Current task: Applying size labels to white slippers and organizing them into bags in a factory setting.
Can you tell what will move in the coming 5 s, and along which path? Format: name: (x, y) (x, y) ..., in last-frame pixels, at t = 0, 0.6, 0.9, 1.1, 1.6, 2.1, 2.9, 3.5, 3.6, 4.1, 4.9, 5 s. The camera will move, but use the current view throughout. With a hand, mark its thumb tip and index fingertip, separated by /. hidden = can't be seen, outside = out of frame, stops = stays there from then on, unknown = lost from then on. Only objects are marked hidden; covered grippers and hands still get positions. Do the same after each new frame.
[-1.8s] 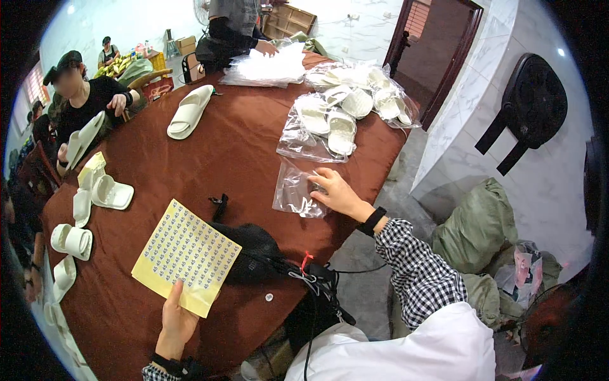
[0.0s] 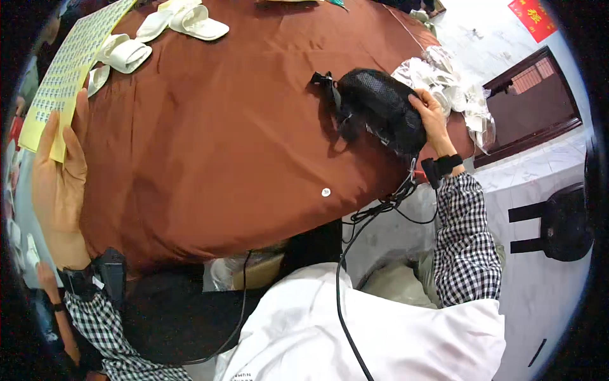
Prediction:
yellow size sticker sheet: (69, 71) (137, 25) outside hidden hidden hidden hidden (30, 99) (45, 98) (160, 76) outside outside
left hand: (51, 121)/(75, 90) (100, 66)/(124, 43) outside unknown
right hand: (410, 97)/(407, 93) (444, 125)/(445, 115) (459, 185)/(457, 182) (403, 215)/(402, 215) (317, 213)/(310, 200) (336, 221)/(331, 219) (369, 226)/(365, 219) (370, 250)/(361, 248) (406, 234)/(394, 231) (364, 140)/(354, 136) (505, 141)/(494, 127) (541, 114)/(529, 98)

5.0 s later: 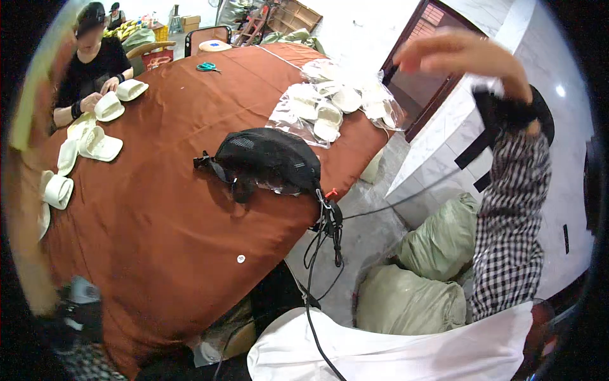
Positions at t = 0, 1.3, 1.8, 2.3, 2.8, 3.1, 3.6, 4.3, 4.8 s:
yellow size sticker sheet: (38, 81) (203, 221) stops
white slipper: (303, 101) (303, 101) (303, 106) (278, 114) (276, 112) (285, 123) (280, 115) (290, 105) (181, 173)
white slipper: (327, 122) (331, 119) (330, 119) (319, 124) (315, 120) (318, 124) (319, 122) (316, 105) (208, 108)
clear plastic bag: (305, 116) (304, 113) (316, 111) (300, 117) (296, 115) (299, 122) (302, 122) (300, 103) (188, 124)
right hand: (422, 71)/(403, 62) (313, 116)/(321, 104) (335, 81)/(333, 85) (325, 102)/(326, 90) (327, 141)/(323, 134) (312, 133)/(307, 126) (305, 144)/(293, 128) (321, 126)/(313, 111) (240, 142)/(217, 141)

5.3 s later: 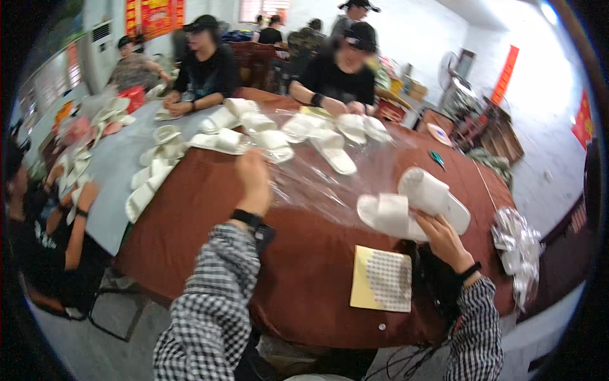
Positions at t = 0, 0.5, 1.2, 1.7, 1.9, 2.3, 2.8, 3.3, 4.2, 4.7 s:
white slipper: (434, 199) (415, 217) stops
clear plastic bag: (324, 176) (389, 146) (473, 285) (476, 308) (479, 306) (479, 297) (482, 296) (479, 283) stops
left hand: (255, 153)/(263, 156) (289, 122)/(296, 119) (446, 228)/(445, 238) (457, 277)/(462, 272) (451, 288)/(467, 284) (443, 296)/(470, 300) (438, 295)/(475, 284) (435, 300)/(468, 289) (439, 294)/(469, 283) (428, 285)/(444, 268)
right hand: (431, 235)/(420, 217) (451, 214)/(448, 207) (515, 296)/(528, 285) (503, 334)/(510, 330) (505, 329)/(514, 324) (460, 300)/(471, 279) (460, 301)/(466, 286) (457, 297)/(456, 285) (455, 311)/(456, 283) (469, 297)/(475, 275)

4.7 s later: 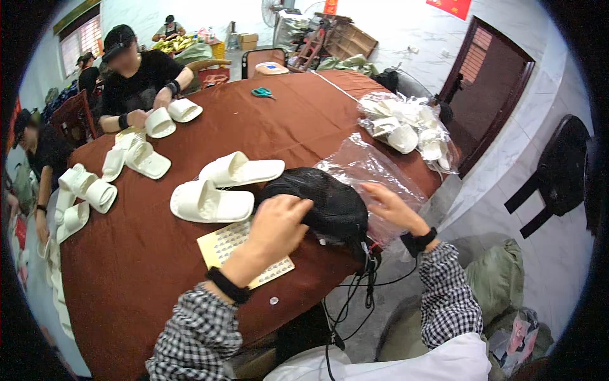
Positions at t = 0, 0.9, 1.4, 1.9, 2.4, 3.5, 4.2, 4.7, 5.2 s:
white slipper: (211, 203) (172, 221) (168, 295) (163, 293) stops
white slipper: (241, 170) (211, 184) (185, 265) (193, 270) stops
left hand: (302, 229)/(307, 203) (176, 254)/(179, 227) (186, 353)/(183, 319) (198, 326)/(189, 300) (214, 305)/(206, 278) (213, 287)/(208, 281) (228, 287)/(234, 267) stops
right hand: (369, 208)/(359, 184) (242, 195)/(231, 185) (231, 296)/(209, 278) (231, 309)/(207, 292) (245, 289)/(237, 282) (243, 264)/(247, 260) stops

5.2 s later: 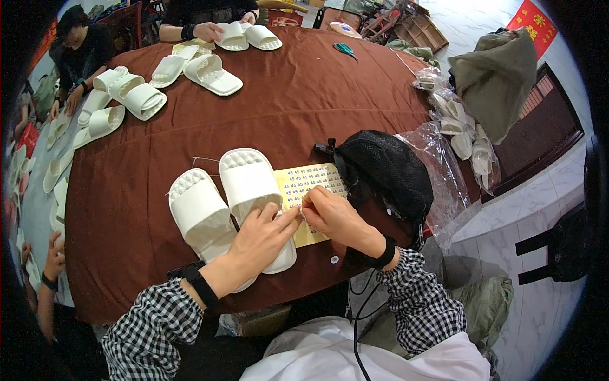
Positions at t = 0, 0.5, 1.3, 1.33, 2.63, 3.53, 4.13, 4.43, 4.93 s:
small round size sticker: (300, 209) (275, 222) (267, 227) (267, 227) (269, 227) (270, 220) hidden hidden hidden
left hand: (282, 236)/(295, 217) (265, 252)/(277, 229) (252, 263)/(272, 238) (252, 263)/(272, 238) (252, 264)/(274, 240) (260, 266)/(274, 230) (278, 261)/(289, 228) (280, 259)/(286, 227) (291, 260)/(285, 235)
right hand: (305, 211)/(310, 205) (279, 220)/(284, 215) (271, 222)/(276, 217) (271, 222)/(276, 217) (274, 217)/(274, 211) (279, 231)/(273, 213) (335, 221)/(331, 210) (322, 227)/(321, 212) (321, 229)/(321, 212)

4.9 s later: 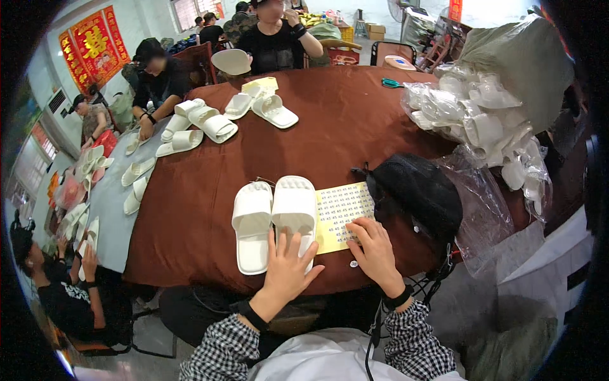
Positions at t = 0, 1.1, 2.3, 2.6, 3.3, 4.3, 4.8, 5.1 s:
white slipper: (252, 227) (158, 190) (134, 198) stops
white slipper: (295, 219) (179, 184) (146, 191) stops
white slipper: hidden hidden (424, 106) (416, 97) (375, 74) (353, 141) stops
white slipper: hidden hidden (414, 100) (406, 96) (368, 101) (334, 121) stops
clear plastic bag: hidden hidden (417, 102) (413, 97) (373, 79) (400, 112) (454, 141) (452, 148)
left hand: (321, 268)/(317, 243) (174, 215)/(178, 198) (247, 220)/(248, 195) (249, 221)/(248, 197) (250, 221)/(250, 197) (251, 219)/(251, 195) (249, 219)/(249, 194) (337, 228)/(351, 202)
right hand: (352, 243)/(352, 228) (355, 242)/(357, 228) (401, 138)/(405, 130) (415, 121)/(419, 106) (409, 38)/(402, 35) (425, 111)/(422, 92) (498, 187)/(498, 164) (489, 202)/(490, 186)

